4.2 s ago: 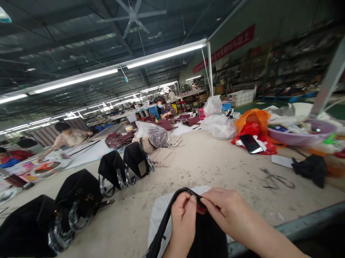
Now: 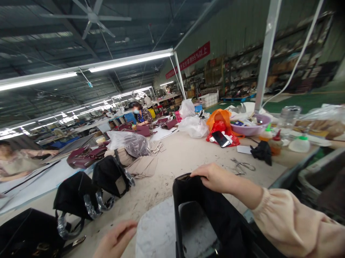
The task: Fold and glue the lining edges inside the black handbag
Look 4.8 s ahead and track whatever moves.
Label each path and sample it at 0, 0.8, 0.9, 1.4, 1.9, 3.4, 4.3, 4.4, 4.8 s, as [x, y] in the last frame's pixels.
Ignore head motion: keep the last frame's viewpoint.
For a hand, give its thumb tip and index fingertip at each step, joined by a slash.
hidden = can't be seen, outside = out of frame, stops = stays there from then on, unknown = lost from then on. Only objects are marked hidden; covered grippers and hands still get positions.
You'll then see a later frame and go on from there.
black leather handbag: [210, 222] [206, 219] [205, 218] [206, 218] [207, 216] [214, 209] stops
left hand: [145, 221]/[146, 219] [179, 186]/[182, 180] [179, 185]/[183, 180] [178, 185]/[183, 180] [185, 185]/[185, 186] [190, 175]/[189, 180] [191, 177]/[190, 173] [191, 175]/[191, 175] [188, 175]/[190, 174]
right hand: [204, 178]/[190, 178] [189, 181]/[188, 183] [190, 180]/[189, 183] [191, 183]/[192, 187] [191, 182]/[190, 186] [202, 173]/[199, 163] [198, 170]/[200, 174] [198, 170]/[199, 173] [198, 171]/[194, 170]

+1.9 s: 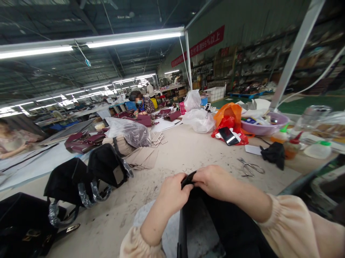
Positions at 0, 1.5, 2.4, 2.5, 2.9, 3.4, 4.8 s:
black leather handbag: [215, 224] [224, 217] [221, 218] [222, 218] [222, 218] [220, 218] [213, 213]
left hand: [190, 185]/[190, 186] [196, 174]/[194, 180] [197, 176]/[196, 171] [198, 175]/[197, 174] [194, 174]/[195, 172] [192, 180]/[195, 173] [189, 164]/[186, 167]
right hand: [197, 182]/[195, 186] [211, 174]/[207, 161] [206, 170]/[208, 173] [206, 170]/[207, 173] [206, 171]/[201, 169] [202, 173]/[202, 174] outside

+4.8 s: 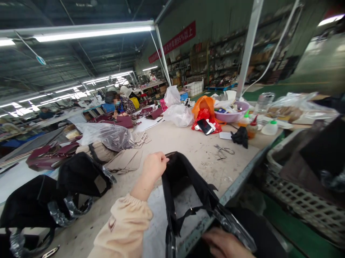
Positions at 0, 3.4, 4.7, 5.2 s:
black leather handbag: [191, 197] [161, 204] stops
right hand: [210, 251]/[196, 240] [171, 188]/[169, 184] [169, 189]/[168, 187] [171, 188]/[168, 174]

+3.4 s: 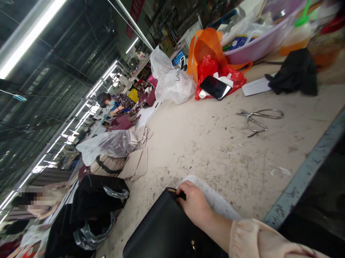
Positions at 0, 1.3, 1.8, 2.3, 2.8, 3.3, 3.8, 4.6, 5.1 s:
black leather handbag: [170, 233] [168, 237] [170, 240] outside outside outside outside outside outside
right hand: [182, 200]/[177, 196] [178, 204]/[176, 203] [180, 205]/[172, 182] outside/[120, 211] [141, 236]/[136, 236] [148, 210]/[143, 208] [145, 208]/[149, 214] [144, 213]/[139, 214] [145, 215]/[138, 225]

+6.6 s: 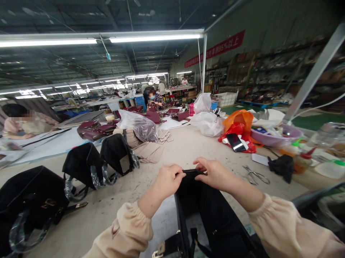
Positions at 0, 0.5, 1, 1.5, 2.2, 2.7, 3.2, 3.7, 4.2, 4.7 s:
left hand: [184, 174]/[184, 178] [184, 175]/[186, 180] [185, 173]/[183, 177] [185, 172]/[184, 177] [187, 171]/[185, 176] [188, 171]/[186, 176] [188, 171]/[186, 176] [187, 172]/[186, 177] [186, 172]/[187, 177] [183, 175]/[182, 170]
right hand: [198, 177]/[193, 167] [197, 175]/[197, 176] [197, 172]/[199, 175] [197, 171]/[199, 174] [200, 170]/[199, 168] [201, 172]/[196, 158] [199, 174]/[199, 172] [198, 172]/[201, 179] [194, 171]/[193, 173] [193, 171]/[190, 172]

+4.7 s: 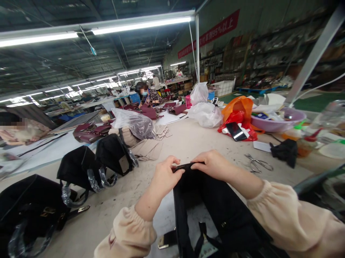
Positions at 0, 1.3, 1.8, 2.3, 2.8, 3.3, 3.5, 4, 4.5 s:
black leather handbag: [208, 215] [214, 209] [217, 211] [219, 210] [218, 210] [218, 211] [216, 211] stops
left hand: [182, 170]/[181, 165] [187, 165]/[190, 164] [188, 164]/[190, 166] [188, 163]/[188, 167] [186, 162]/[186, 165] [186, 162]/[187, 164] [185, 166]/[186, 164] [184, 164]/[186, 162] [183, 162]/[185, 162]
right hand: [193, 166]/[191, 167] [193, 165]/[189, 165] [195, 165]/[190, 163] [197, 163]/[190, 158] [196, 162]/[191, 162] [196, 161]/[193, 162] stops

